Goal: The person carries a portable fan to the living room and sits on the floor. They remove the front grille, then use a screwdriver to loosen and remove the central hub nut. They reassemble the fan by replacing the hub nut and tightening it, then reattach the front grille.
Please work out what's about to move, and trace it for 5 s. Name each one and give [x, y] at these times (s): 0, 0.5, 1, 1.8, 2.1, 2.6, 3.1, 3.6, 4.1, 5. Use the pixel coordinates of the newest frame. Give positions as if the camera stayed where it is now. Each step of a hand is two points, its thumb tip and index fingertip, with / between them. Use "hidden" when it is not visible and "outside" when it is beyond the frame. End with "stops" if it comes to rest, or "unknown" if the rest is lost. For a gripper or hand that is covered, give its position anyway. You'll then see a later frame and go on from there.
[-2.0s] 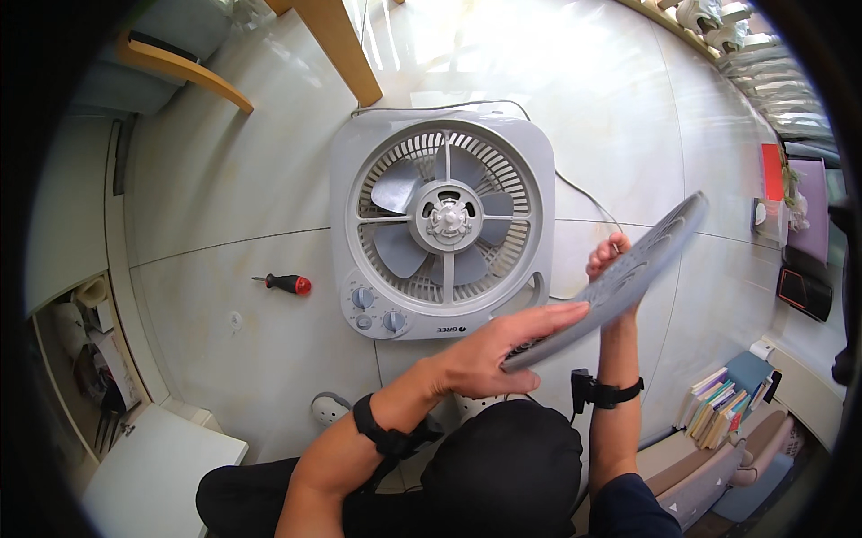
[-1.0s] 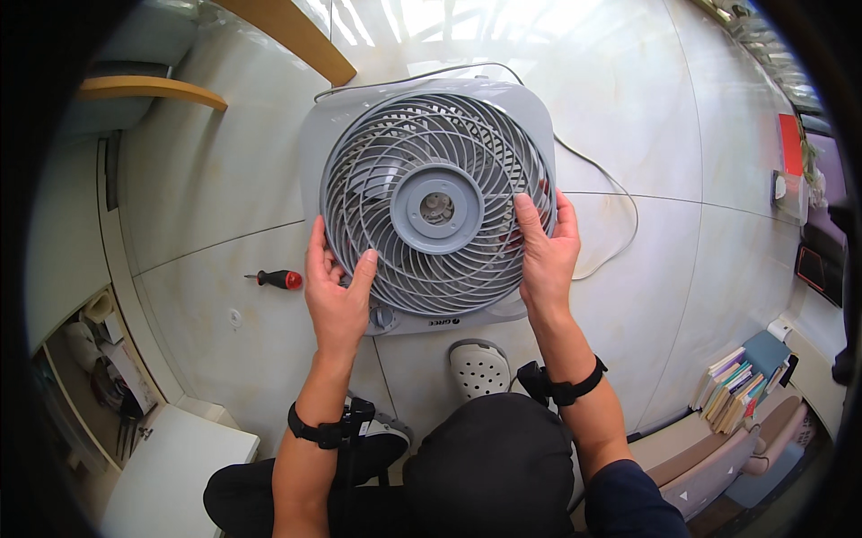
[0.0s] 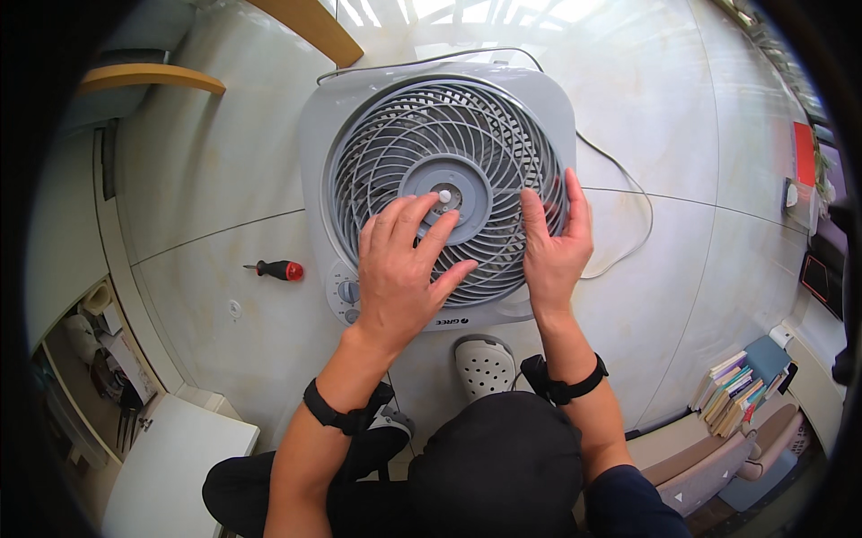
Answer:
left hand: [464, 264]/[453, 214] [462, 258]/[453, 206] [458, 258]/[449, 204] [450, 256]/[442, 207] [447, 255]/[439, 207] [405, 261]/[400, 223] [446, 267]/[425, 220] [448, 280]/[431, 228] [439, 277]/[421, 223] [392, 240]/[360, 202]
right hand: [528, 187]/[563, 166] [517, 195]/[536, 168] [509, 202]/[507, 172] [474, 222]/[480, 192] [460, 228]/[467, 199] [408, 310]/[398, 272] [466, 238]/[478, 197] [460, 270]/[475, 222] [477, 255]/[510, 165] [504, 232]/[535, 190]

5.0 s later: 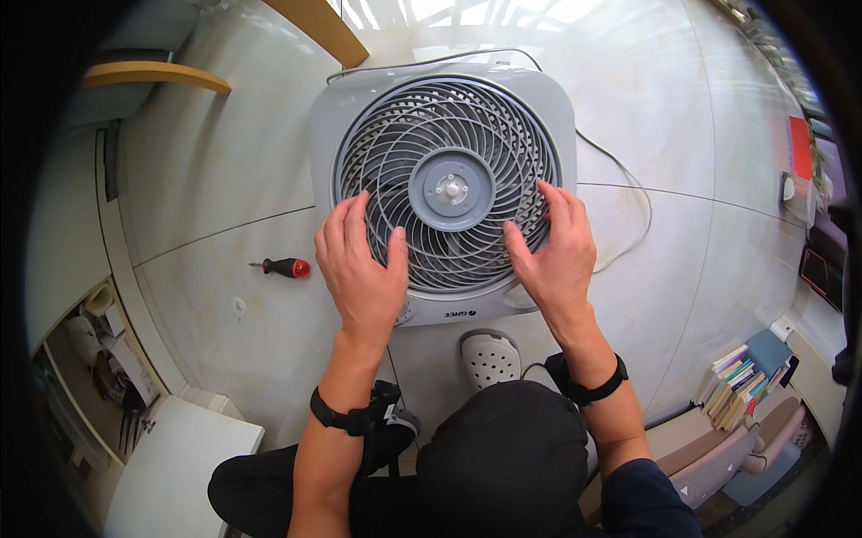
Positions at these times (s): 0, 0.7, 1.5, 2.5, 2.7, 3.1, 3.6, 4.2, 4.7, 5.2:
round gray spiral fan grille: [450, 188] [449, 188] [450, 187] [450, 188] [451, 188] [451, 188] [450, 188] [453, 185] [454, 190] [476, 224]
left hand: [400, 234]/[369, 196] [374, 213]/[356, 199] [368, 225]/[345, 199] [376, 210]/[339, 192] [377, 201]/[343, 186] [360, 193]/[339, 179] [467, 272]/[471, 237] [464, 228]/[460, 225] [458, 249]/[453, 224] [368, 255]/[371, 221]
right hand: [510, 225]/[539, 184] [524, 181]/[537, 174] [469, 216]/[486, 209] [474, 229]/[493, 206] [472, 230]/[491, 207] [477, 198]/[497, 154] [556, 170]/[560, 152] [513, 242]/[512, 227] [516, 289]/[517, 244] [568, 256]/[584, 214]

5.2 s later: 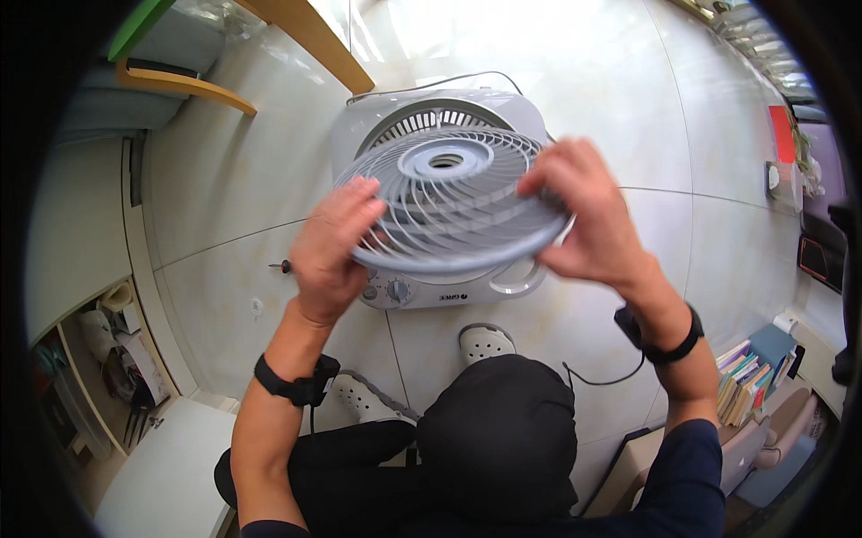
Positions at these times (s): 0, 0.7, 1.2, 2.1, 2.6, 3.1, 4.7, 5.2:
round gray spiral fan grille: [448, 192] [413, 175] [419, 171] [696, 87] [638, 111] [614, 124] [556, 124] [530, 133]
left hand: [374, 231]/[377, 199] [282, 175]/[299, 186] [331, 183]/[269, 149] [385, 232]/[382, 226] [437, 204]/[429, 184] [450, 204]/[446, 187] [445, 211]/[418, 163] [398, 186]/[384, 158]
right hand: [527, 222]/[531, 183] [514, 129]/[507, 128] [511, 131]/[504, 140] [728, 165]/[733, 146] [673, 191]/[675, 171] [648, 199]/[656, 179] [586, 193]/[594, 172] [563, 202]/[565, 181]

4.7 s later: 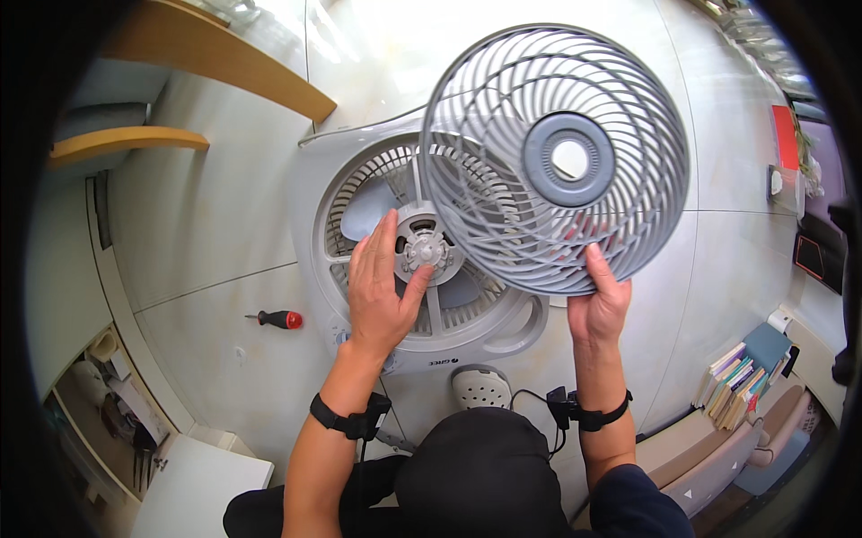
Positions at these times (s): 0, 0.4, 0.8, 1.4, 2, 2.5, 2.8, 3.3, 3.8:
round gray spiral fan grille: [563, 159] [531, 174] [462, 284] [459, 248] [435, 252] [429, 245] stops
left hand: [429, 267]/[393, 214] [371, 253]/[351, 212] [269, 225]/[348, 194] [377, 271]/[350, 236] [371, 280]/[324, 253] [395, 278]/[384, 239] [425, 285]/[410, 243] [310, 311]/[280, 298] [257, 359]/[248, 357]
right hand: [595, 246]/[604, 217] [569, 262]/[571, 230] [550, 281]/[558, 261] [571, 237]/[567, 197] [499, 245]/[538, 208] [481, 242]/[505, 208] [452, 259]/[463, 219] [414, 294]/[402, 268] [292, 319]/[284, 300]

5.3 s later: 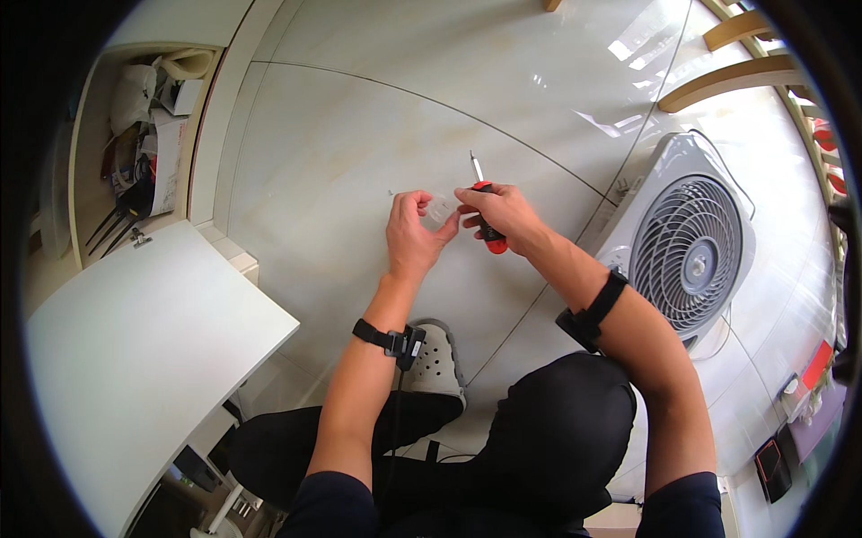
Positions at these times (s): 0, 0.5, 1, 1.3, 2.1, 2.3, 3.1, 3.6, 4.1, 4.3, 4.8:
stubby red and black screwdriver: [486, 213] [474, 247] [587, 204] [623, 237] [640, 272] [638, 272] [720, 313] [691, 289] [721, 289] [704, 278] [695, 279]
small white hub retaining disc: [439, 208] [468, 220] [540, 222] [586, 226] [613, 243] [613, 243] [718, 276] [696, 262] [693, 262] [691, 261] [686, 259]
small silver screws: [392, 192] [392, 192] [394, 206] [393, 202] [360, 222] [360, 221] hidden hidden hidden hidden hidden
left hand: [454, 216]/[424, 198] [460, 200]/[481, 195] [383, 187]/[381, 199] [388, 185]/[380, 191] [356, 213]/[351, 222] [359, 209]/[357, 220] [378, 197]/[366, 204] [364, 193]/[368, 198] [518, 135]/[538, 142] [660, 229]/[657, 214] [671, 271]/[682, 242]
right hand: [457, 196]/[467, 208] [478, 230]/[473, 221] [554, 181]/[552, 193] [600, 209]/[593, 223] [633, 234]/[623, 237] [633, 234]/[623, 237] [733, 282]/[724, 272] [683, 274]/[697, 263] [702, 278]/[718, 265] [689, 275]/[702, 259] [683, 277]/[695, 255]

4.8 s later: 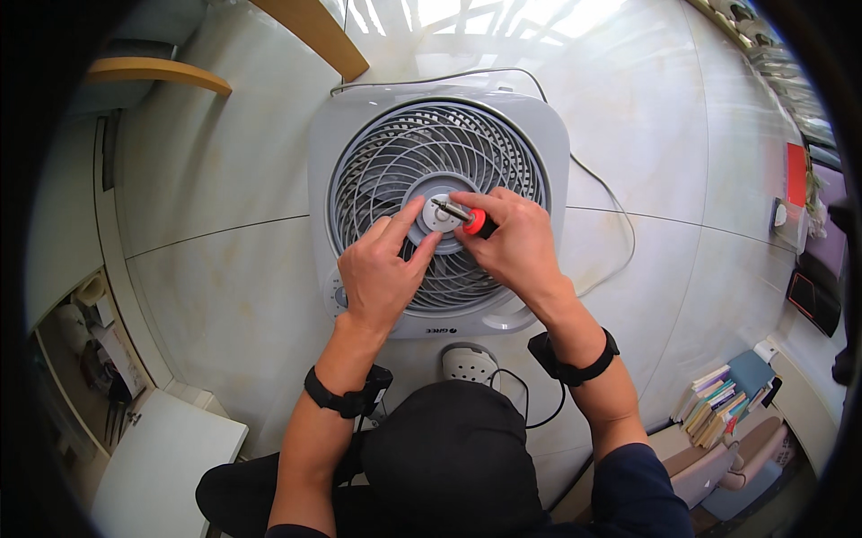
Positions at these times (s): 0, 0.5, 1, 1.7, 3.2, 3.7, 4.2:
stubby red and black screwdriver: [475, 222] [479, 227] [473, 224] [507, 264] [506, 300] stops
small silver screws: hidden hidden hidden [421, 257] [442, 260] [454, 260] [466, 258]
left hand: [434, 238]/[420, 201] [433, 238]/[420, 210] [433, 237]/[420, 213] [407, 248]/[428, 213] [418, 245]/[438, 246] [433, 248]/[451, 248] [451, 247]/[464, 242]
right hand: [461, 230]/[457, 196] [459, 234]/[460, 198] [460, 231]/[453, 196] [481, 274]/[495, 257] [507, 322]/[497, 270] [507, 314]/[509, 278] [511, 315]/[499, 285]

